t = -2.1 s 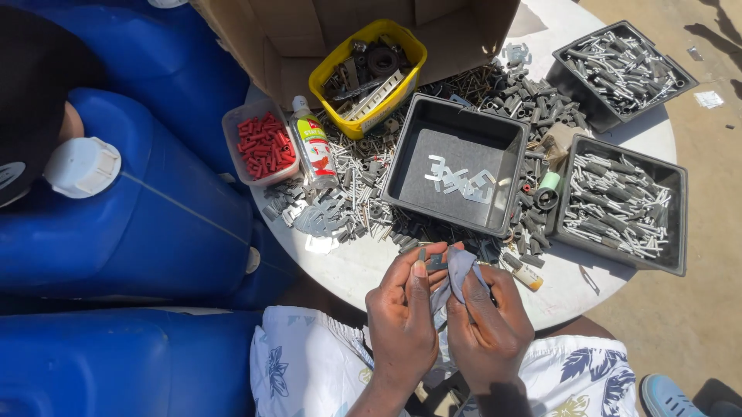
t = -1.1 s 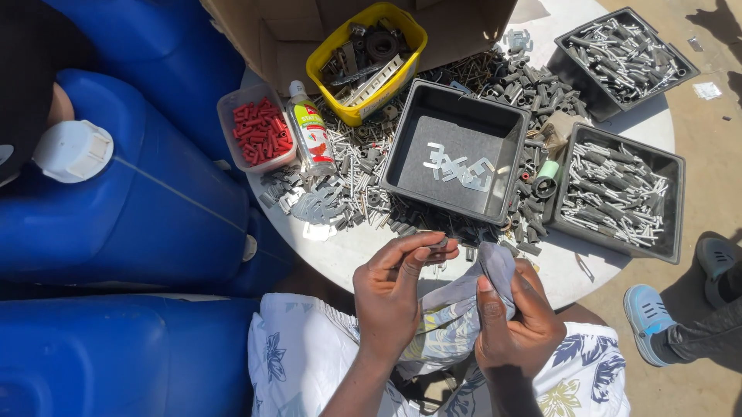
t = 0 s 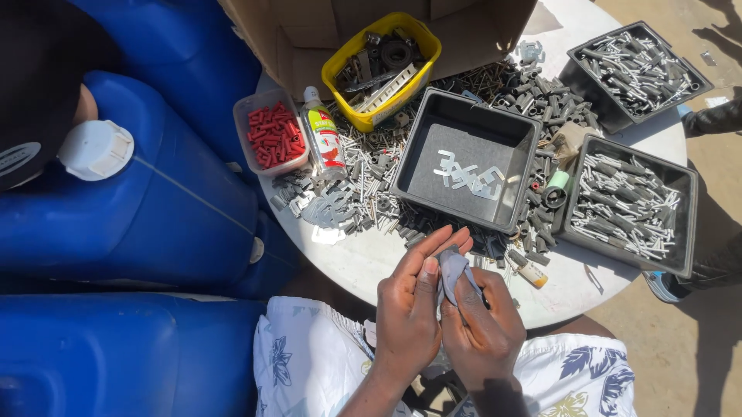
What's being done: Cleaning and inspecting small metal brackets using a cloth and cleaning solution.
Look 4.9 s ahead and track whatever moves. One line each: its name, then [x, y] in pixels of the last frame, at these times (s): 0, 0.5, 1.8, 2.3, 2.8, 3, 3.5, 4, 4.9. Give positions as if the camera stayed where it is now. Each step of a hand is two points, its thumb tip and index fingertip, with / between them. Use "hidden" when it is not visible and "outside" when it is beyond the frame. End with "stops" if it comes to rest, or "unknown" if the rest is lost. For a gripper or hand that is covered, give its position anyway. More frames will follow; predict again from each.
gray patterned cloth: [451, 273] [458, 270] [462, 269] [451, 288] [454, 290] [454, 287] [470, 270] [458, 273] [459, 276]
left hand: [433, 260]/[451, 230] [433, 262]/[456, 229] [431, 261]/[456, 236] [407, 250]/[428, 230] [429, 241]/[419, 242] [445, 249]/[446, 246] [448, 264]/[459, 249] [438, 257]/[451, 244] [437, 265]/[450, 263]
right hand: [457, 289]/[456, 277] [461, 285]/[460, 272] [468, 278]/[465, 268] [456, 305]/[461, 286] [459, 298]/[463, 278] [456, 293]/[460, 270] [465, 277]/[470, 273] [465, 289]/[457, 271] [466, 289]/[462, 277]

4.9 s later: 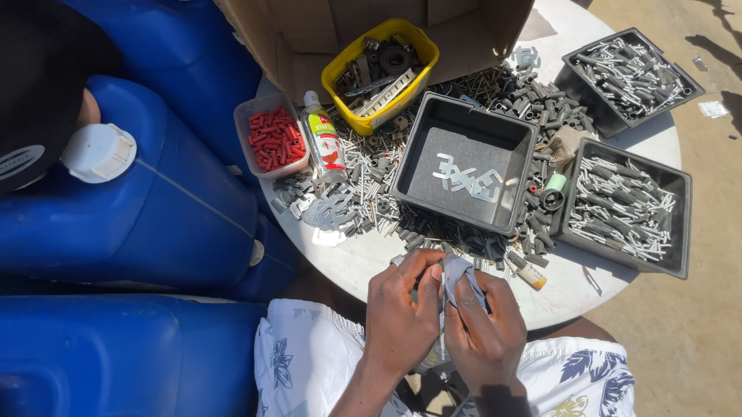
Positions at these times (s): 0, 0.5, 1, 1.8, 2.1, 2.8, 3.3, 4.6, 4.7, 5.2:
gray patterned cloth: [456, 277] [463, 315] [473, 325] [470, 322] [472, 322] [470, 326] [452, 318] [455, 272] [468, 261] [466, 271]
small notched metal bracket: hidden [441, 268] [452, 195] [453, 162] stops
small notched metal bracket: hidden hidden hidden hidden [316, 200] [313, 192] [420, 227] [460, 241] [458, 246] [463, 242]
left hand: [434, 266]/[447, 264] [435, 268]/[444, 260] [448, 188]/[444, 184] [338, 210]/[326, 195] [337, 190]/[331, 190] [309, 172]/[308, 180] [405, 223]/[412, 218] [439, 252]/[455, 238] [444, 262]/[455, 243] [442, 255]/[456, 239]
right hand: [463, 290]/[459, 277] [499, 282]/[503, 259] [511, 286]/[517, 261] [511, 280]/[516, 259] [513, 278]/[520, 255] [509, 279]/[515, 255] [471, 289]/[473, 268] [461, 290]/[455, 274] [474, 275]/[474, 266] [472, 285]/[467, 271]

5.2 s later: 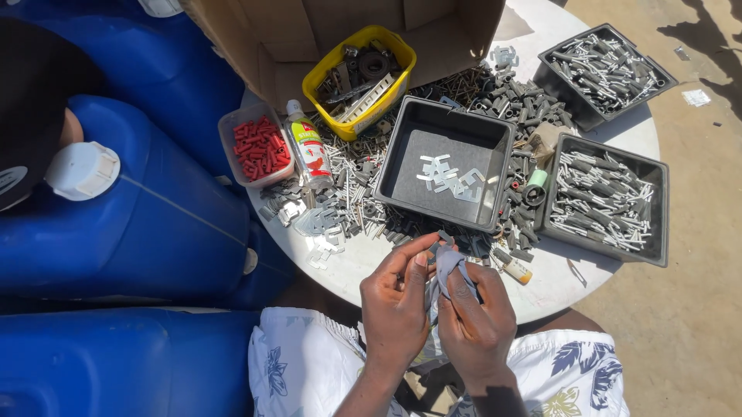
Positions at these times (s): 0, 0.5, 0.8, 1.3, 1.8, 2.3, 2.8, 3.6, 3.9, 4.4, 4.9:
gray patterned cloth: [448, 269] [460, 266] [450, 279] [450, 263] [433, 271] [442, 303] [438, 273] [435, 291] [440, 278] [434, 274] [436, 320]
small notched metal bracket: [442, 241] [444, 256] [434, 251] [432, 253] [431, 254] [430, 256] [423, 251] [426, 246] [430, 247] [433, 249] [435, 251]
left hand: [421, 254]/[435, 238] [429, 265]/[443, 245] [420, 249]/[427, 241] [427, 258]/[439, 248] [413, 247]/[427, 244] [415, 246]/[444, 241] [417, 257]/[441, 241] [429, 257]/[438, 238] [427, 260]/[439, 236] [428, 263]/[441, 248] [438, 260]/[439, 235]
right hand: [454, 282]/[449, 268] [463, 276]/[464, 265] [463, 282]/[459, 270] [455, 280]/[450, 269] [442, 286]/[433, 271] [464, 287]/[461, 270] [443, 283]/[434, 271] [452, 284]/[449, 263] [452, 289]/[445, 269] [444, 283]/[435, 268] [453, 282]/[446, 260]

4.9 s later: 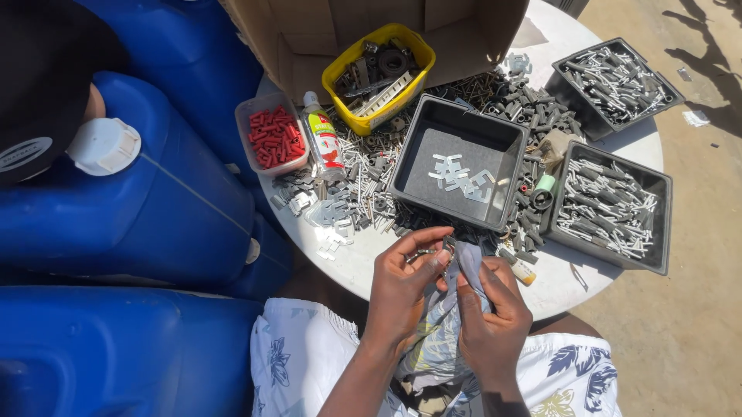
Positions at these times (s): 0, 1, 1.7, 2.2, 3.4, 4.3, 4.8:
gray patterned cloth: [445, 313] [451, 259] [451, 263] [447, 263] [441, 322] [445, 322] [449, 322]
small notched metal bracket: [448, 246] hidden [447, 235] [446, 233] [450, 183] [464, 166] [464, 166]
small notched metal bracket: hidden hidden hidden hidden hidden [334, 238] [341, 212]
left hand: [451, 254]/[451, 231] [438, 263]/[450, 245] [442, 256]/[455, 235] [432, 267]/[454, 233] [452, 187]/[446, 176] [342, 238]/[326, 232] [349, 207]/[338, 210]
right hand: [463, 277]/[458, 255] [455, 270]/[451, 257] [457, 280]/[451, 263] [456, 276]/[448, 262] [465, 295]/[464, 272] [480, 285]/[481, 260] [486, 283]/[486, 260]

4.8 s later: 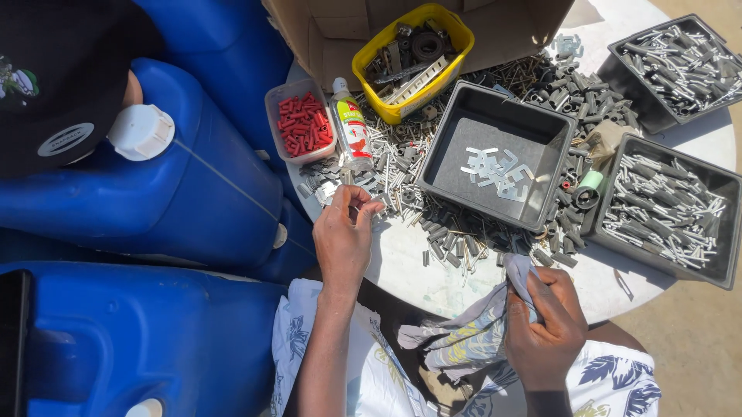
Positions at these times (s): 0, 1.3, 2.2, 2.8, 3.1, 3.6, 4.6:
gray patterned cloth: [478, 327] [467, 263] [470, 279] [459, 271] [469, 259] [469, 271] [463, 268]
small notched metal bracket: [369, 205] [471, 237] [468, 242] [466, 245] [462, 249] [456, 257] hidden
left hand: [377, 200]/[366, 203] [450, 262]/[476, 225] [454, 260]/[475, 238] [449, 259]/[474, 241] [454, 262]/[479, 240] [452, 266]/[468, 243] [451, 268]/[471, 247]
right hand: [521, 288]/[523, 264] [474, 284]/[468, 268] [475, 282]/[469, 264] [462, 283]/[457, 269] [466, 271]/[466, 258] [478, 282]/[468, 267] [468, 285]/[463, 268]

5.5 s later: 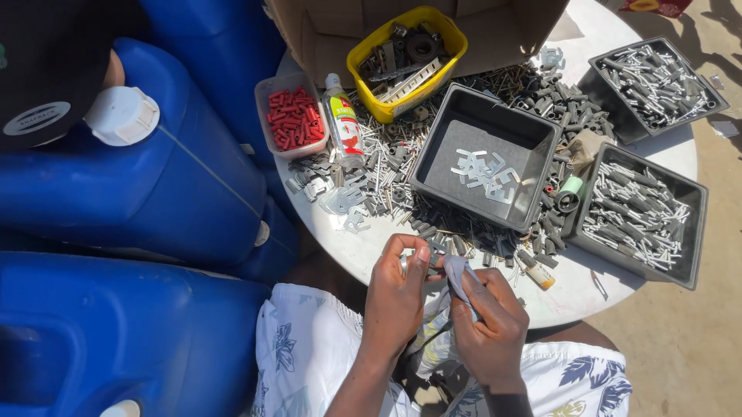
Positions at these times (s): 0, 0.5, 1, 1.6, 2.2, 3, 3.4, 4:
gray patterned cloth: [454, 280] [451, 302] [456, 274] [444, 273] [456, 269] [479, 297] [470, 297] [467, 280]
small notched metal bracket: [436, 261] [427, 249] [443, 248] [434, 246] [436, 250] [471, 259] [461, 251] [457, 252]
left hand: [426, 246]/[431, 256] [422, 241]/[421, 245] [436, 251]/[431, 253] [429, 252]/[425, 254] [427, 252]/[423, 254] [476, 272]/[473, 248] [453, 259]/[461, 250] [451, 259]/[466, 238]
right hand: [463, 293]/[457, 268] [470, 292]/[469, 270] [461, 290]/[456, 272] [455, 291]/[451, 278] [461, 285]/[457, 263] [496, 276]/[500, 258] [486, 279]/[485, 263] [469, 280]/[471, 260]

